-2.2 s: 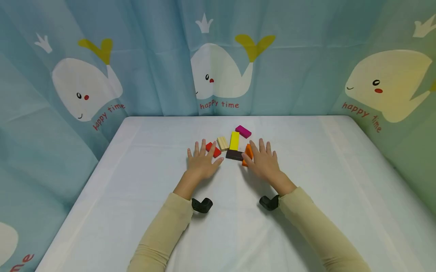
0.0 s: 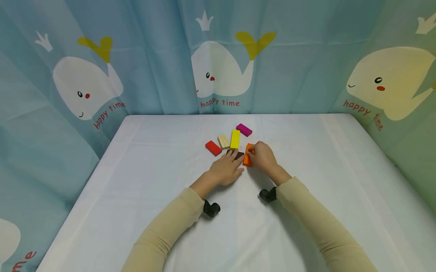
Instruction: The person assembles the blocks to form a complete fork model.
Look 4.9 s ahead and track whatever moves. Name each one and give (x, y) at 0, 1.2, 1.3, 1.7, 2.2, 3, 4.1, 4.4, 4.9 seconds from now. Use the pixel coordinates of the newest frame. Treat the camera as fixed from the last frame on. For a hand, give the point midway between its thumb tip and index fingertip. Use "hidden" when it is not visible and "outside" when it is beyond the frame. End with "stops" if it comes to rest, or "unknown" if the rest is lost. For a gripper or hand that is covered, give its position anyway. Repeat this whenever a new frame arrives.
dark brown block: hidden (234, 158) (233, 159) (233, 160) (232, 162) (232, 165) (234, 169) stops
orange block: (249, 155) (248, 157) (247, 158) (247, 160) (247, 162) (245, 166) stops
right hand: (258, 153) (257, 156) (256, 156) (256, 158) (255, 161) (254, 165) stops

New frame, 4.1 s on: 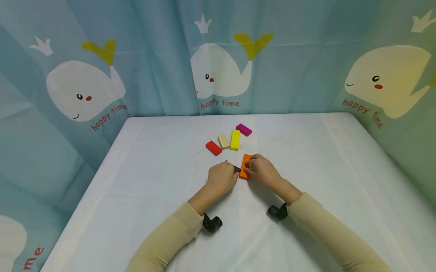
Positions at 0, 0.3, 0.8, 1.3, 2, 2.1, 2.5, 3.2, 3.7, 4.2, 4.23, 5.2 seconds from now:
dark brown block: (234, 168) (235, 169) (233, 169) (231, 168) (230, 170) (230, 171) (231, 175) (232, 179) (232, 182) (233, 184) stops
orange block: (246, 166) (245, 166) (245, 165) (245, 165) (244, 163) (244, 163) (242, 161) (241, 159) (238, 160) (235, 161) (235, 161) (233, 164)
left hand: (243, 173) (243, 174) (241, 172) (240, 174) (240, 174) (240, 175) (241, 179) (242, 183) (243, 186) stops
right hand: (254, 168) (254, 168) (252, 166) (252, 166) (252, 164) (251, 163) (250, 162) (248, 160) (246, 161) (242, 162) (242, 162) (240, 165)

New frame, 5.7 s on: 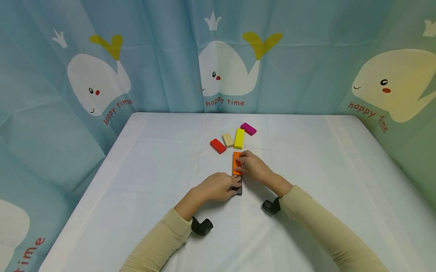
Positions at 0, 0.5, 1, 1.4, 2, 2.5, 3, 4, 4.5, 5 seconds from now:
left hand: (248, 189) (249, 187) (247, 174) (246, 170) stops
right hand: (244, 165) (244, 163) (248, 152) (251, 146) (253, 139) (248, 139) (247, 141) (250, 141) (252, 142) (252, 143)

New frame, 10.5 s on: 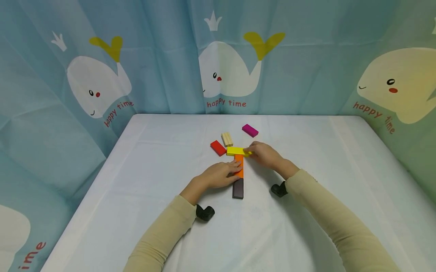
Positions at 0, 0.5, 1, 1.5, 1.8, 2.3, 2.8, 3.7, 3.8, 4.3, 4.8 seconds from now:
right hand: (256, 154) (254, 155) (254, 154) (254, 154) (254, 154) (253, 154) (253, 152) (261, 136) stops

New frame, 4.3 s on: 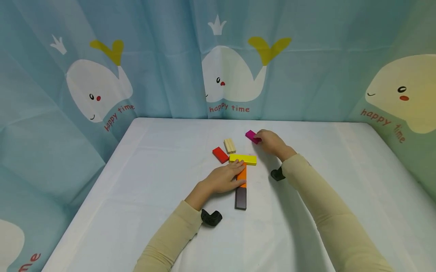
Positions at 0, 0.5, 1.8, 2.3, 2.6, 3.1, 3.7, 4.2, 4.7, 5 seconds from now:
magenta block: (253, 137) (254, 138) (254, 141) (253, 141) (253, 141) (254, 143) (255, 143) stops
right hand: (265, 141) (265, 142) (263, 143) (263, 142) (263, 142) (264, 144) (264, 146) (264, 149) stops

